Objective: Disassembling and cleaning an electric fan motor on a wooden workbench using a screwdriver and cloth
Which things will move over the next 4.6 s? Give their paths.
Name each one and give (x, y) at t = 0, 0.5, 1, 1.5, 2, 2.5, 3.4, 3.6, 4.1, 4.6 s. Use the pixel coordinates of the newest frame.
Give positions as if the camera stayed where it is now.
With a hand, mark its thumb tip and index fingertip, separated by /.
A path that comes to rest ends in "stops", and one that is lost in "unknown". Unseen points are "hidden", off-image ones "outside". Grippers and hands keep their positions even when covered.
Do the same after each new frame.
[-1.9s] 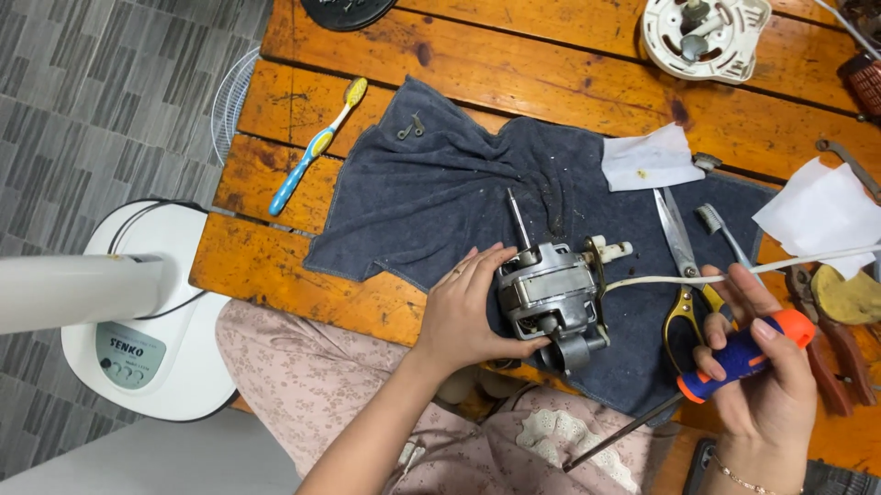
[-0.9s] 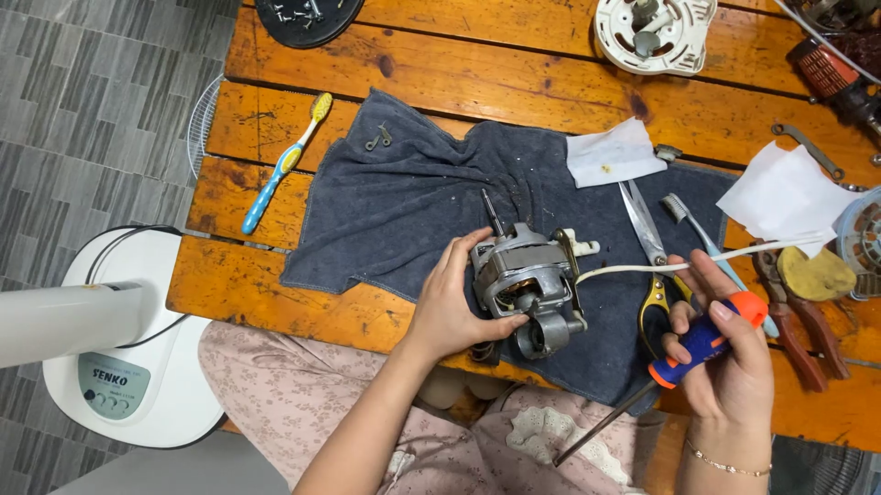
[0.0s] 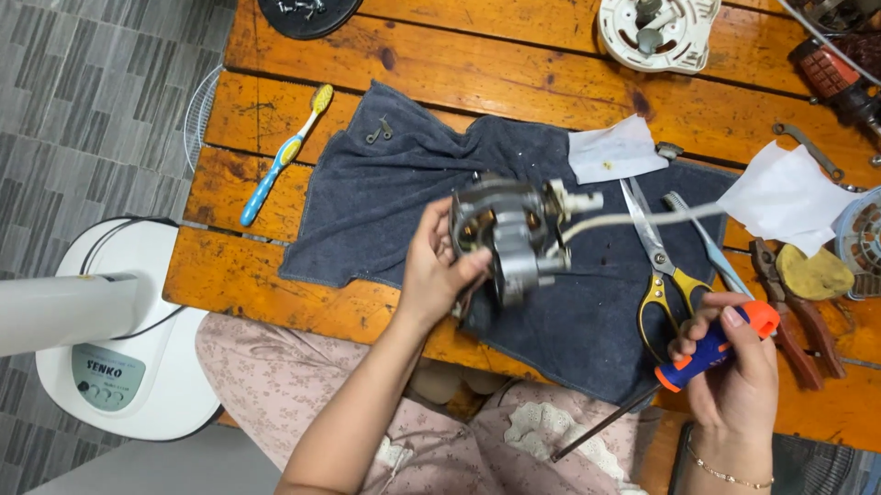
metal fan motor with white cord: (504, 234) (484, 218) (466, 177) (435, 170) (443, 181) stops
long blue and orange screwdriver: (659, 384) (739, 431) (794, 464) (666, 341) (633, 287) (574, 327) (579, 332) (582, 335) (582, 335) (597, 329)
left hand: (490, 259)/(468, 203) (455, 228)/(454, 202) (469, 221)/(418, 148) (439, 214)/(393, 146) (450, 246)/(395, 147) (445, 138)/(437, 131) (435, 134)/(440, 130) stops

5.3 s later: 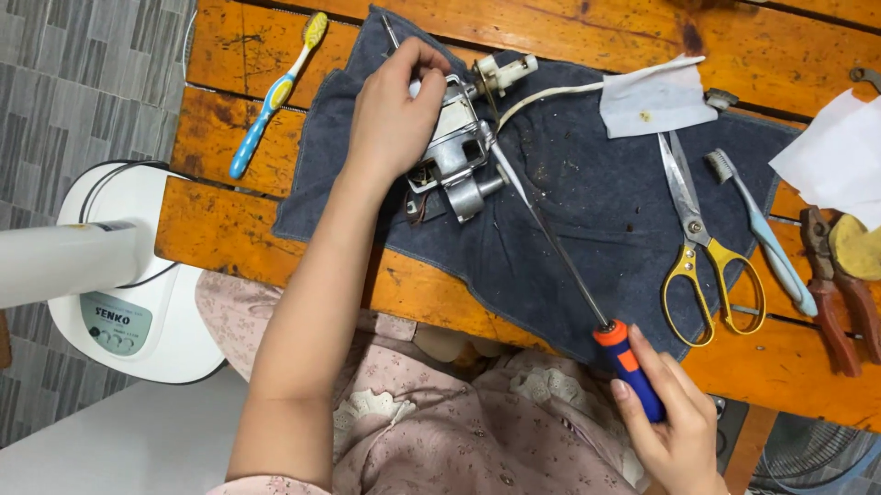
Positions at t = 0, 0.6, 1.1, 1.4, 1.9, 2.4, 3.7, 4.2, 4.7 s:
metal fan motor with white cord: (454, 132) (452, 133) (456, 120) (458, 126) (454, 131) (454, 133) (446, 136) (403, 150) (411, 157)
long blue and orange screwdriver: (597, 312) (666, 287) (575, 316) (559, 316) (555, 334) (551, 337) (407, 362) (391, 359) (387, 364)
left hand: (433, 78)/(441, 74) (435, 79)/(441, 76) (439, 69)/(443, 65) (441, 77)/(444, 73) (441, 79)/(443, 77) (441, 81)/(443, 80) (433, 71)/(426, 86) (383, 85)/(398, 92) (383, 95)/(394, 105)
right hand: (616, 384)/(632, 335) (664, 369)/(695, 321) (598, 392)/(603, 344) (579, 393)/(569, 322) (569, 400)/(572, 334) (566, 404)/(564, 335) (366, 478)/(368, 429) (362, 462)/(367, 427) (351, 461)/(359, 435)

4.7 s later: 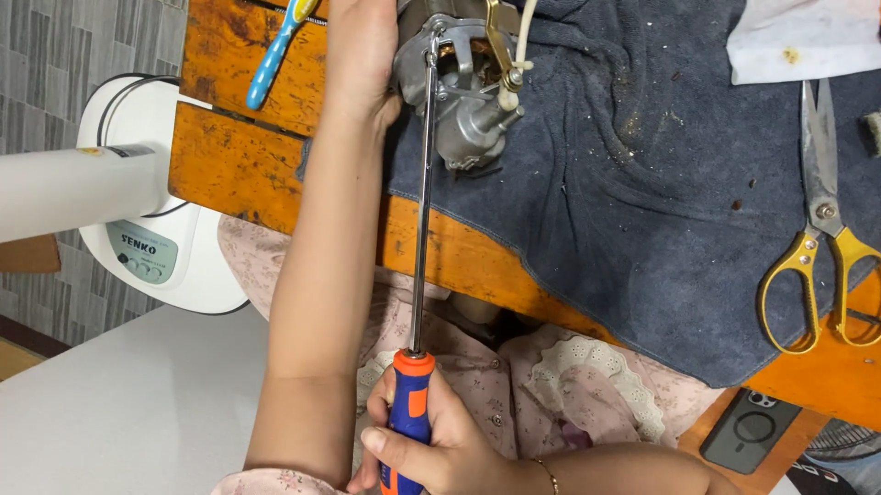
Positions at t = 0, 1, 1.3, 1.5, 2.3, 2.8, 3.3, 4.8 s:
metal fan motor with white cord: (454, 71) (480, 58) (491, 47) (502, 32) (504, 17) stops
long blue and orange screwdriver: (416, 334) (492, 291) (550, 294) (582, 303) (604, 319) (602, 321) (603, 326) (602, 329)
small metal screw: hidden hidden hidden hidden (556, 121) (549, 133) (486, 170) (500, 192)
left hand: outside outside outside outside (533, 187)/(529, 123) (536, 189)/(530, 158) (477, 179)/(510, 174) (472, 193)/(527, 189)
right hand: (375, 441)/(384, 412) (434, 373)/(448, 340) (506, 358)/(525, 339) (572, 359)/(569, 332) (597, 364)/(611, 338) (596, 365)/(611, 340) stops

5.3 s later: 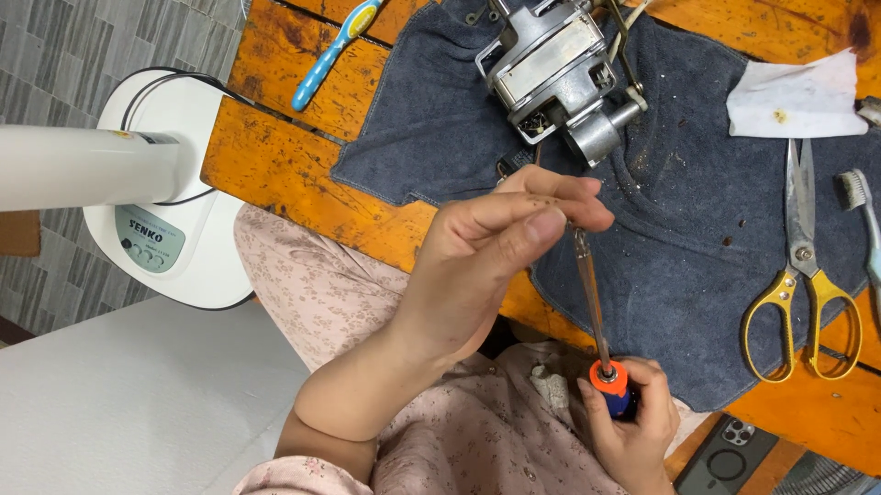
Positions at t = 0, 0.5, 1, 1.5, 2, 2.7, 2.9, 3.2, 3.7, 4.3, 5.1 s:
long blue and orange screwdriver: (603, 352) (602, 355) (605, 356) (608, 354) (610, 355) (725, 345) (735, 343) (710, 343) stops
small metal screw: (564, 206) (568, 222) (560, 213) (552, 205) (579, 205) (610, 205) hidden hidden hidden hidden hidden
left hand: (561, 224)/(593, 226) (551, 221)/(592, 230) (539, 197)/(577, 222) (544, 213)/(566, 208) (549, 222)/(551, 209) (614, 226)/(601, 205) (655, 219)/(660, 194) (686, 194)/(700, 184) (811, 138)/(835, 137) (804, 154)/(809, 159) outside
right hand: (583, 380)/(613, 371) (582, 382)/(614, 371) (585, 386)/(613, 372) (585, 385)/(617, 369) (588, 386)/(617, 371) (680, 385)/(706, 370) (691, 380)/(716, 366) (674, 384)/(697, 370) (665, 386)/(693, 373) stops

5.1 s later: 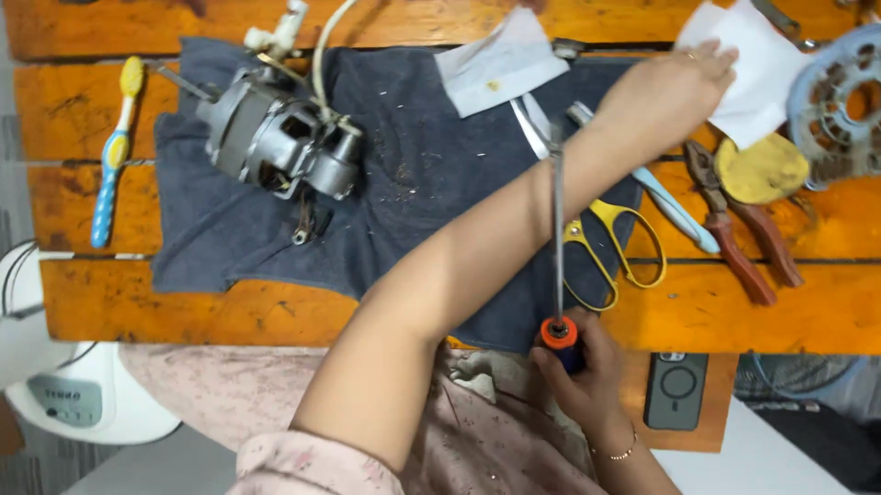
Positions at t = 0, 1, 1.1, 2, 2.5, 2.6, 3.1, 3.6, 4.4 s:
long blue and orange screwdriver: (559, 305) (598, 296) (601, 295) (628, 260) (552, 211) (548, 208) (543, 206) (542, 204) (540, 196)
left hand: (712, 88)/(724, 68) (538, 17)/(665, 16) (483, 35)/(629, 44) (255, 253)/(179, 216) (253, 204)/(182, 151) (249, 206)/(175, 154) (244, 205)/(157, 165) (247, 200)/(163, 162) (192, 239)/(185, 233)
right hand: (537, 351)/(553, 327) (568, 343)/(573, 317) (569, 336)/(580, 318) (601, 313)/(607, 297) (525, 264)/(540, 244) (524, 261)/(534, 247) (519, 268)/(533, 242) (518, 262)/(533, 242) (521, 260)/(534, 238)

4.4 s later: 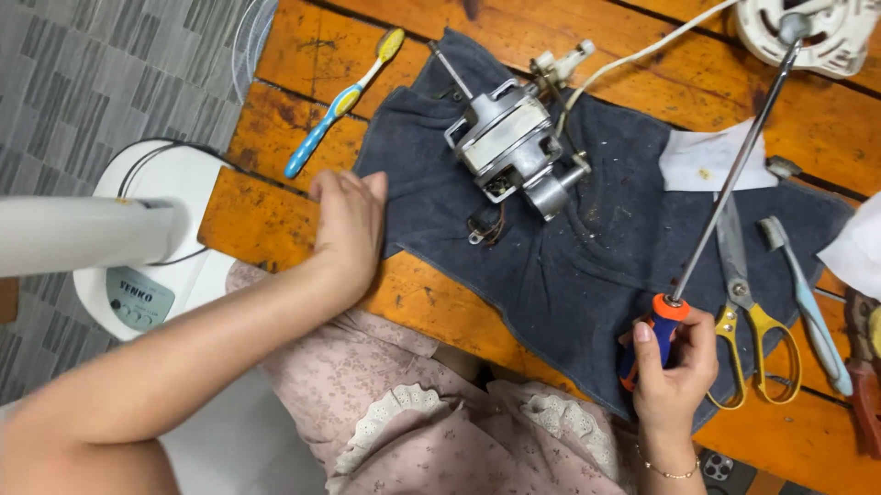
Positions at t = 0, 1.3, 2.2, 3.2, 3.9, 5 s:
long blue and orange screwdriver: (683, 282) (710, 292) (656, 307) (666, 308) (662, 308) (657, 318)
right hand: (641, 330)/(661, 316) (661, 340)/(680, 327) (669, 380)/(684, 321) (680, 400)/(704, 336) (686, 386)/(693, 344) (692, 400)/(668, 325)

